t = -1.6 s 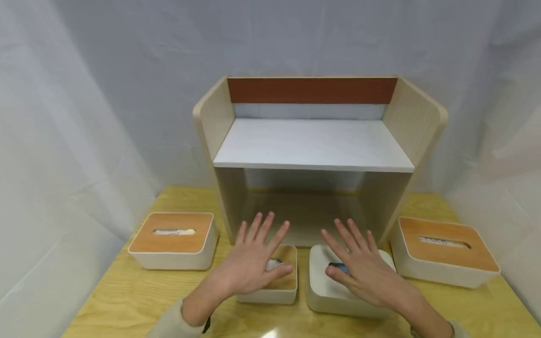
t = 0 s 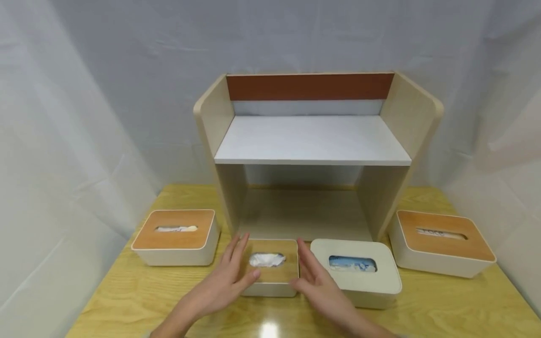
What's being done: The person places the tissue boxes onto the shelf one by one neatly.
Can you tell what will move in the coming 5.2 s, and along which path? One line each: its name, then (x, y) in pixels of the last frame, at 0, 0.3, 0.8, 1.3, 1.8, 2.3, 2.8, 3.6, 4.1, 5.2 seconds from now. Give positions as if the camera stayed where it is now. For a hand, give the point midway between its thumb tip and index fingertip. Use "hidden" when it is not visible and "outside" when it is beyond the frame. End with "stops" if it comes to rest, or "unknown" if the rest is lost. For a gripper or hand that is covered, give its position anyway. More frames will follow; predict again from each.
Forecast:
small white tissue box with bamboo lid: (268, 267) (268, 267) (267, 266) (268, 267) (268, 251) (269, 237) (271, 234) (272, 231) (273, 224) (274, 210)
left hand: (247, 247) (247, 250) (240, 251) (239, 254) (241, 243) (243, 232) (246, 226) (245, 227) (245, 224) (249, 212)
right hand: (286, 253) (286, 257) (288, 264) (284, 268) (278, 251) (278, 234) (280, 229) (283, 234) (288, 229) (288, 214)

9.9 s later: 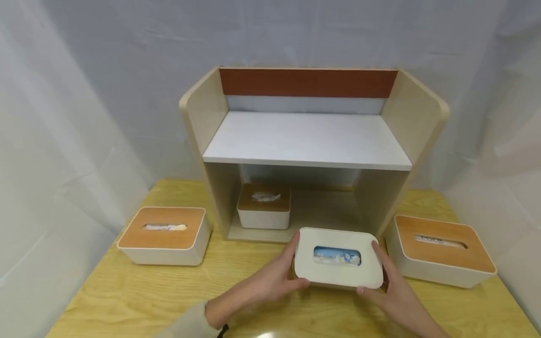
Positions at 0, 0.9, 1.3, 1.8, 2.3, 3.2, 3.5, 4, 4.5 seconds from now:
cream tissue box with blue tissue pack: (338, 260) (335, 248) (333, 240) (333, 235) (333, 229) (334, 222) (334, 221) (333, 218) (332, 216)
left hand: (296, 250) (294, 239) (292, 232) (291, 232) (291, 231) (295, 228) (295, 226) stops
right hand: (354, 258) (357, 254) (357, 245) (360, 245) (359, 241) (358, 233) (357, 232) (356, 228) (354, 226)

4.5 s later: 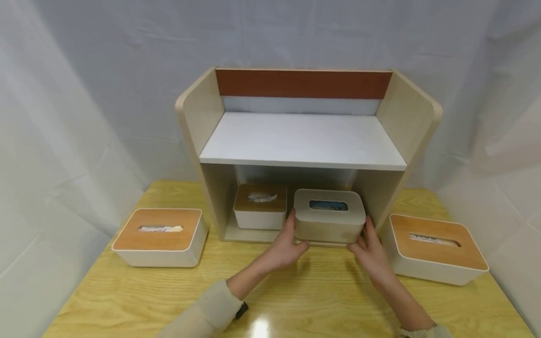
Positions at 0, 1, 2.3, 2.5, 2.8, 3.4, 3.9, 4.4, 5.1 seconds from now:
left hand: (292, 223) (292, 220) (264, 238) (249, 238) (195, 222) (120, 213) (124, 220) unknown
right hand: (350, 226) (349, 223) (318, 239) (302, 242) (263, 245) (218, 245) (199, 245) (190, 243) (185, 243)

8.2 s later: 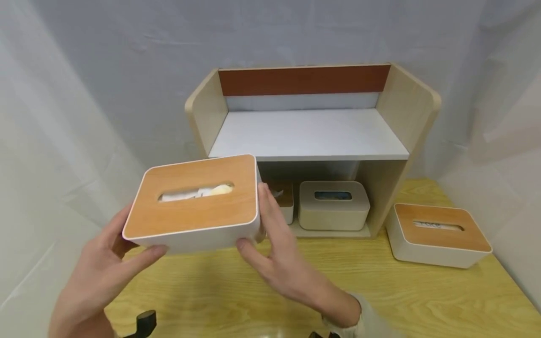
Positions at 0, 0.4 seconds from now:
large white tissue box with orange wood lid: (195, 203) (210, 185)
left hand: (154, 221) (163, 205)
right hand: (242, 211) (260, 194)

